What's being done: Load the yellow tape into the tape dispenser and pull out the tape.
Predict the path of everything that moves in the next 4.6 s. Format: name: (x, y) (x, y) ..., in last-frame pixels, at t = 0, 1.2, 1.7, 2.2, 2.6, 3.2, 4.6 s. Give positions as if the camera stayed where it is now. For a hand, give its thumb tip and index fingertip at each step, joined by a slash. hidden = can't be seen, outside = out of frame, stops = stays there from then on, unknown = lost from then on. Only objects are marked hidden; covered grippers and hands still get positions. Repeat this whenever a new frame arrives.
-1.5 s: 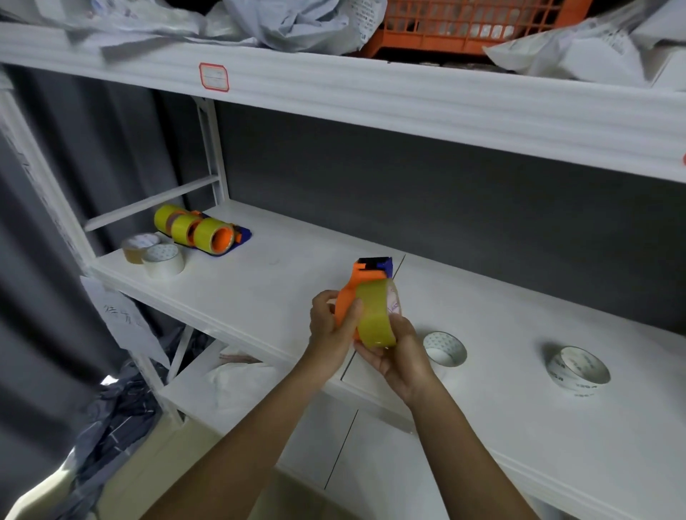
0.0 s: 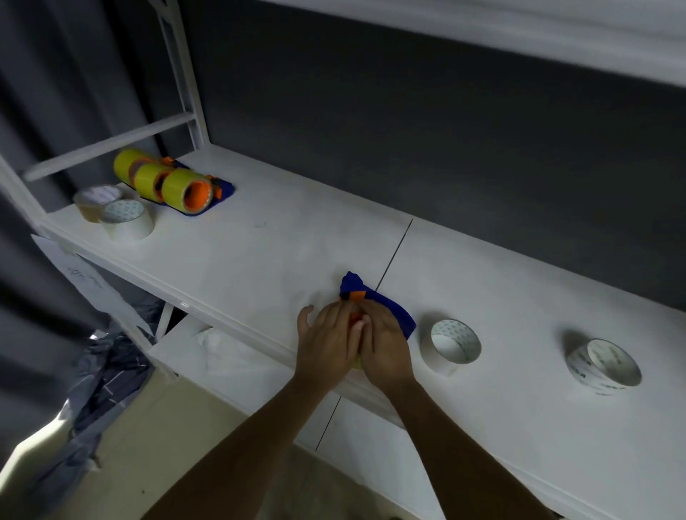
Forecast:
yellow tape roll: (358, 338) (364, 334) (364, 316) (364, 316) (372, 304) (346, 329) (355, 336)
orange and blue tape dispenser: (371, 306) (383, 298) (396, 275) (387, 281) (407, 260) (379, 294) (386, 290)
left hand: (356, 312)/(353, 315) (339, 283)/(356, 307) (312, 265)/(352, 286) (353, 289)/(368, 300) (355, 282)/(376, 292) (348, 294)/(363, 302) (345, 327)/(370, 306)
right hand: (364, 317)/(357, 302) (411, 295)/(375, 318) (422, 282)/(389, 292) (400, 284)/(376, 286) (354, 331)/(389, 268) (321, 372)/(356, 282) (371, 298)/(360, 312)

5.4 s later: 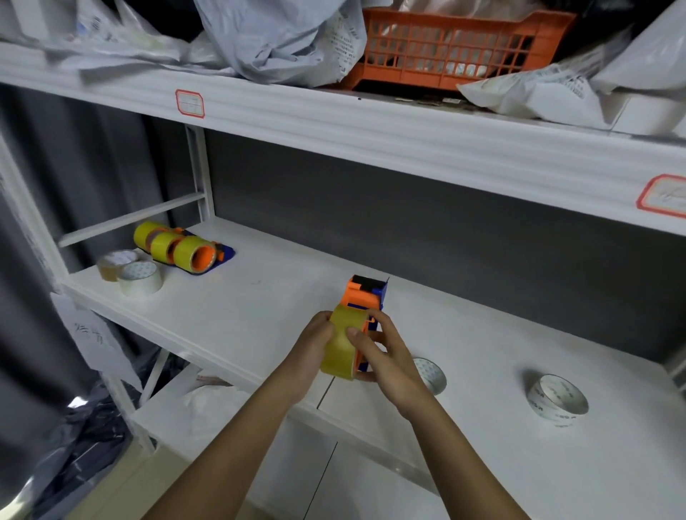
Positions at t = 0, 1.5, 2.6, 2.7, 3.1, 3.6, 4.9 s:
yellow tape roll: (345, 342) (350, 343) (344, 331) (346, 331) (347, 333) (354, 327) (331, 314)
orange and blue tape dispenser: (362, 308) (372, 315) (367, 319) (367, 319) (348, 365) (339, 369) (349, 277)
left hand: (338, 325)/(352, 318) (358, 354)/(340, 341) (359, 354)/(341, 312) (361, 351)/(347, 312) (365, 350)/(348, 319) (350, 321)/(348, 298) (321, 299)/(341, 294)
right hand: (350, 327)/(359, 308) (366, 326)/(365, 327) (363, 310)/(356, 319) (352, 314)/(353, 310) (361, 308)/(349, 323) (373, 298)/(348, 322) (323, 329)/(346, 277)

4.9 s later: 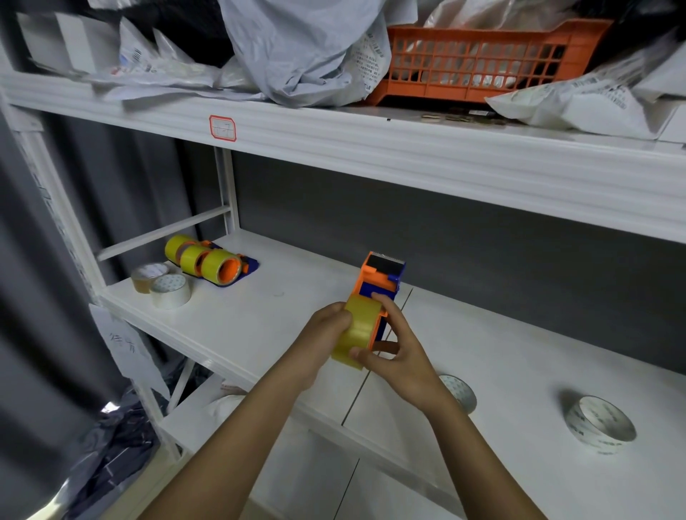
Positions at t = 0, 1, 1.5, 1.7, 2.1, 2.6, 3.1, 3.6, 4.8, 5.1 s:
yellow tape roll: (357, 331) (358, 326) (357, 334) (359, 338) (354, 337) (364, 336) (370, 343) (363, 341) (359, 329) (356, 329)
orange and blue tape dispenser: (375, 294) (358, 366) (355, 376) (353, 381) (348, 381) (363, 376) (358, 390) (358, 387) (354, 372) (355, 373)
left hand: (347, 316)/(367, 311) (346, 305)/(355, 299) (350, 320)/(356, 310) (347, 332)/(357, 313) (351, 318)/(353, 318) (356, 319)/(364, 318) (356, 336)/(373, 324) (364, 323)/(373, 317) (348, 321)/(367, 307) (346, 311)/(365, 302)
right hand: (349, 347)/(372, 294) (375, 319)/(376, 291) (364, 318)/(371, 295) (374, 310)/(364, 314) (365, 318)/(367, 303) (370, 331)/(380, 299) (388, 305)/(369, 323) (366, 336)/(378, 305) (357, 338)/(377, 291) (361, 327)/(376, 290)

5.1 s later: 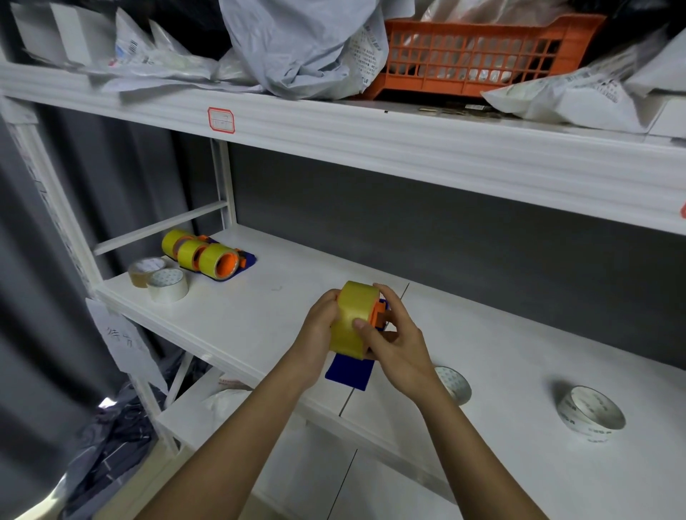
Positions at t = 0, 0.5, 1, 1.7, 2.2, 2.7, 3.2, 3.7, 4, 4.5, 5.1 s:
yellow tape roll: (354, 319) (350, 315) (360, 319) (362, 328) (365, 333) (367, 326) (361, 324) (362, 323) (366, 328) (367, 337) (365, 345)
orange and blue tape dispenser: (353, 362) (350, 357) (343, 368) (351, 374) (343, 375) (350, 370) (344, 369) (340, 347) (335, 324) (334, 332) (329, 340)
left hand: (344, 302)/(362, 293) (340, 298)/(354, 292) (350, 312)/(363, 295) (352, 314)/(362, 307) (355, 336)/(367, 323) (362, 315)/(360, 313) (348, 313)/(359, 309) (357, 319)/(364, 305) (361, 330)/(365, 313) (363, 337)/(368, 321) (363, 345)/(367, 325)
right hand: (359, 317)/(373, 281) (362, 290)/(359, 291) (376, 291)/(358, 307) (350, 333)/(378, 299) (387, 305)/(363, 331) (376, 316)/(381, 307) (375, 300)/(370, 314) (374, 309)/(376, 285) (370, 325)/(366, 299) (369, 332)/(370, 310) (374, 334)/(371, 318)

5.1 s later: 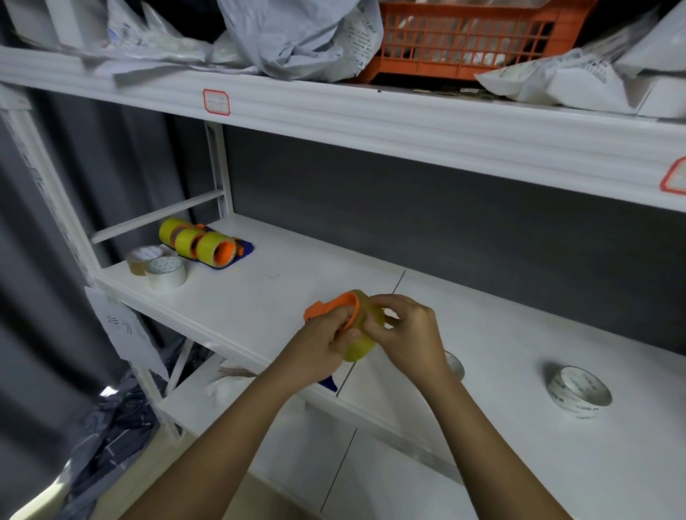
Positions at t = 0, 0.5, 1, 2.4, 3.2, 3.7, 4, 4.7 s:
yellow tape roll: (360, 325) (354, 307) (350, 299) (351, 329) (360, 355) (349, 355) (354, 357) (357, 358)
orange and blue tape dispenser: (326, 321) (324, 303) (322, 299) (349, 356) (364, 378) (366, 376) (372, 370) (373, 373)
left hand: (358, 324)/(362, 306) (355, 308)/(355, 291) (350, 300)/(351, 283) (360, 310)/(349, 325) (348, 310)/(368, 338) (363, 356)/(352, 331) (357, 358)/(351, 330) (352, 357)/(355, 331)
right hand: (369, 314)/(366, 299) (366, 302)/(363, 298) (362, 287)/(357, 290) (378, 313)/(364, 315) (363, 325)/(360, 327) (354, 344)/(353, 342) (379, 349)/(372, 346) (394, 355)/(394, 355)

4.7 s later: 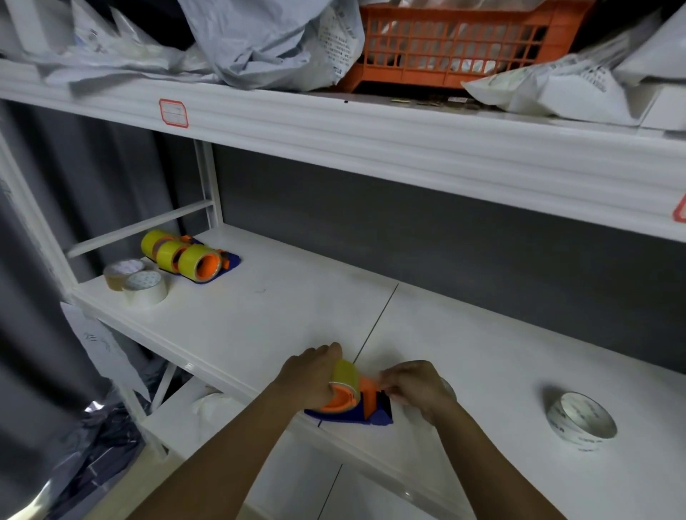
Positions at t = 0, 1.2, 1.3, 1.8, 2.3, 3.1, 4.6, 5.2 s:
yellow tape roll: (340, 386) (355, 385) (349, 388) (333, 390) (328, 384) (302, 358) (300, 337) (296, 336)
orange and blue tape dispenser: (357, 403) (371, 398) (371, 399) (363, 394) (361, 380) (334, 347) (333, 329) (331, 330)
left hand: (334, 386)/(339, 355) (371, 392)/(354, 357) (367, 395)/(350, 361) (328, 395)/(329, 356) (349, 389)/(326, 367) (308, 342)/(299, 347) (313, 322)/(297, 329) (305, 313)/(286, 329)
right hand: (380, 383)/(380, 382) (400, 375)/(396, 378) (399, 378)/(398, 379) (398, 371)/(395, 375) (387, 342)/(382, 348) (376, 317)/(368, 319) (378, 316)/(373, 320) (379, 312)/(370, 314)

